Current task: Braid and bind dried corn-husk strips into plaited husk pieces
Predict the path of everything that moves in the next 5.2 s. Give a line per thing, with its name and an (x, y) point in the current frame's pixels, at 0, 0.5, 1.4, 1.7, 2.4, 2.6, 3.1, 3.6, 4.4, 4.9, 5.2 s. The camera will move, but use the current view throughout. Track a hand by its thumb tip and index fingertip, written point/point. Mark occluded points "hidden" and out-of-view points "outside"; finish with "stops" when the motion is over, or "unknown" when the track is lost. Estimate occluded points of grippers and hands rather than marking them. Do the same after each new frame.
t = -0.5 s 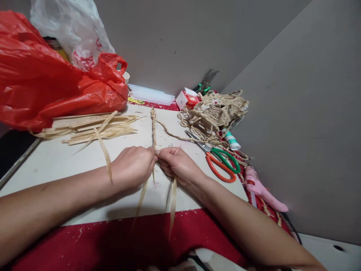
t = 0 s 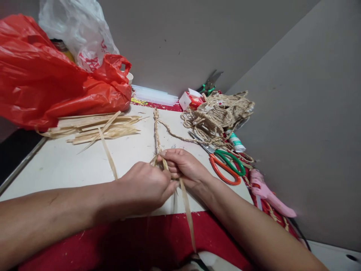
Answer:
left hand: (168, 178)/(161, 180) (165, 156)/(162, 162) (161, 156)/(158, 164) (164, 156)/(159, 165) (168, 158)/(161, 164) (162, 158)/(157, 165) (152, 172)/(155, 172) (160, 148)/(160, 154) (162, 158)/(155, 167) (165, 160)/(159, 167) (164, 160)/(159, 168)
right hand: (160, 154)/(161, 162) (162, 153)/(164, 161) (168, 158)/(173, 169) (159, 175)/(164, 184) (161, 154)/(169, 165) (162, 153)/(173, 164) (160, 156)/(172, 168) (164, 155)/(164, 163) (166, 160)/(171, 171) (159, 177)/(161, 185) (165, 180)/(178, 193)

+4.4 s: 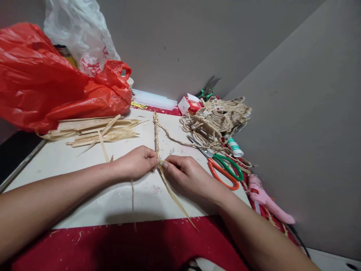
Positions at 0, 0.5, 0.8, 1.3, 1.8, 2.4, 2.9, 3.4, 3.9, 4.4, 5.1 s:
corn-husk braid: (157, 148) (158, 147) (157, 148) (155, 167) (156, 160) (156, 151) (160, 148) (163, 149) (162, 147) (160, 147) (159, 148)
flat corn-husk strip: (104, 148) (104, 148) (104, 148) (104, 148) (108, 154) (205, 189) (185, 209) (188, 203) (192, 203) (154, 192) (152, 195)
left hand: (160, 163)/(154, 171) (163, 164)/(158, 172) (163, 164)/(158, 173) (156, 164)/(162, 158) unknown
right hand: (164, 165)/(169, 175) (157, 181)/(159, 189) (163, 184)/(175, 198) (125, 142)/(127, 148) (99, 139)/(102, 142) (193, 143)/(193, 148) (172, 167)/(175, 170) (173, 168)/(174, 171) (173, 168)/(175, 171) (170, 163)/(172, 169) (169, 163)/(169, 170)

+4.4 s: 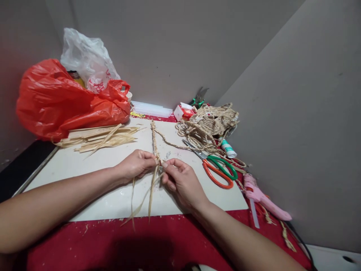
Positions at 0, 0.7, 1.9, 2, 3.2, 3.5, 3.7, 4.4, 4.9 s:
left hand: (161, 162)/(154, 169) (161, 160)/(155, 168) (156, 167)/(155, 175) (156, 169)/(157, 175) (156, 165)/(158, 174) (157, 165)/(156, 174) (158, 165)/(157, 173) (159, 165)/(153, 173) (163, 162)/(157, 169)
right hand: (164, 162)/(166, 168) (162, 162)/(164, 169) (155, 162)/(163, 171) (154, 163)/(166, 172) (157, 165)/(159, 174) (159, 168)/(159, 176) (158, 167)/(158, 176) (156, 175)/(158, 185) (164, 156)/(165, 165)

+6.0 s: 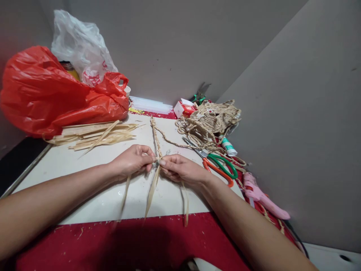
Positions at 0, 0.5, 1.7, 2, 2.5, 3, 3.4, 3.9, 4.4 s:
left hand: (158, 160)/(155, 161) (153, 162)/(154, 166) (155, 161)/(156, 167) (154, 164)/(155, 173) (157, 166)/(154, 173) (158, 166)/(155, 176) (163, 170)/(158, 176) (164, 168)/(160, 175) (155, 170)/(151, 180)
right hand: (160, 162)/(166, 173) (155, 162)/(158, 172) (158, 163)/(158, 169) (156, 165)/(158, 174) (157, 167)/(155, 175) (158, 177)/(160, 189) (160, 188)/(173, 201) (158, 163)/(165, 177) (156, 167)/(160, 178)

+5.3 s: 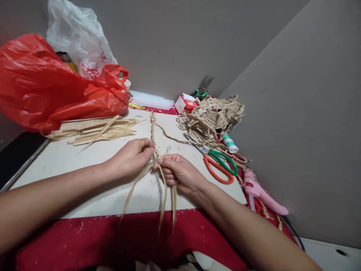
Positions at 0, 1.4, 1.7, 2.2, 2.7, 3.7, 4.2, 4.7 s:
corn-husk braid: (155, 147) (155, 148) (155, 148) (157, 148) (156, 148) (153, 154) (152, 156) (155, 152)
tapered corn-husk strip: (106, 129) (106, 129) (106, 129) (106, 129) (106, 129) (97, 131) (115, 134) (185, 167)
left hand: (155, 152)/(156, 158) (160, 164)/(156, 172) (159, 165)/(156, 172) (164, 163)/(158, 173) (162, 162)/(158, 171) (153, 170)/(153, 172) (151, 171)/(154, 171) (162, 168)/(153, 176)
right hand: (157, 160)/(158, 169) (159, 163)/(162, 176) (153, 170)/(155, 184) (158, 173)/(159, 179) (154, 198)/(163, 204) (114, 128)/(110, 124) (109, 113)/(113, 116) (167, 133)/(166, 133)

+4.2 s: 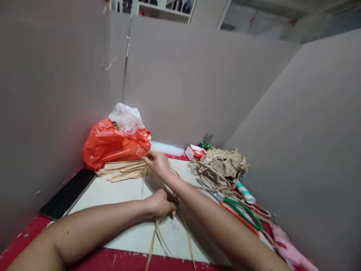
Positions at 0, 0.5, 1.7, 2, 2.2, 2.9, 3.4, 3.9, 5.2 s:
corn-husk braid: (174, 197) (178, 193) (179, 192) (180, 192) (179, 191) stops
tapered corn-husk strip: (145, 175) (206, 210) (168, 214) (167, 215) (168, 217) hidden hidden hidden hidden
left hand: (175, 212)/(177, 213) (185, 209)/(178, 215) (183, 203)/(178, 209) (183, 203)/(180, 208) (183, 201)/(180, 208) (183, 200)/(181, 207) (183, 203)/(176, 211) (183, 204)/(178, 211) (181, 203)/(179, 211)
right hand: (144, 159)/(146, 161) (187, 178)/(186, 178) (188, 211)/(189, 215) (186, 211)/(187, 215) (187, 213)/(187, 214) (178, 207)/(181, 216) (190, 204)/(193, 210) (181, 229)/(185, 234) (187, 212)/(181, 208)

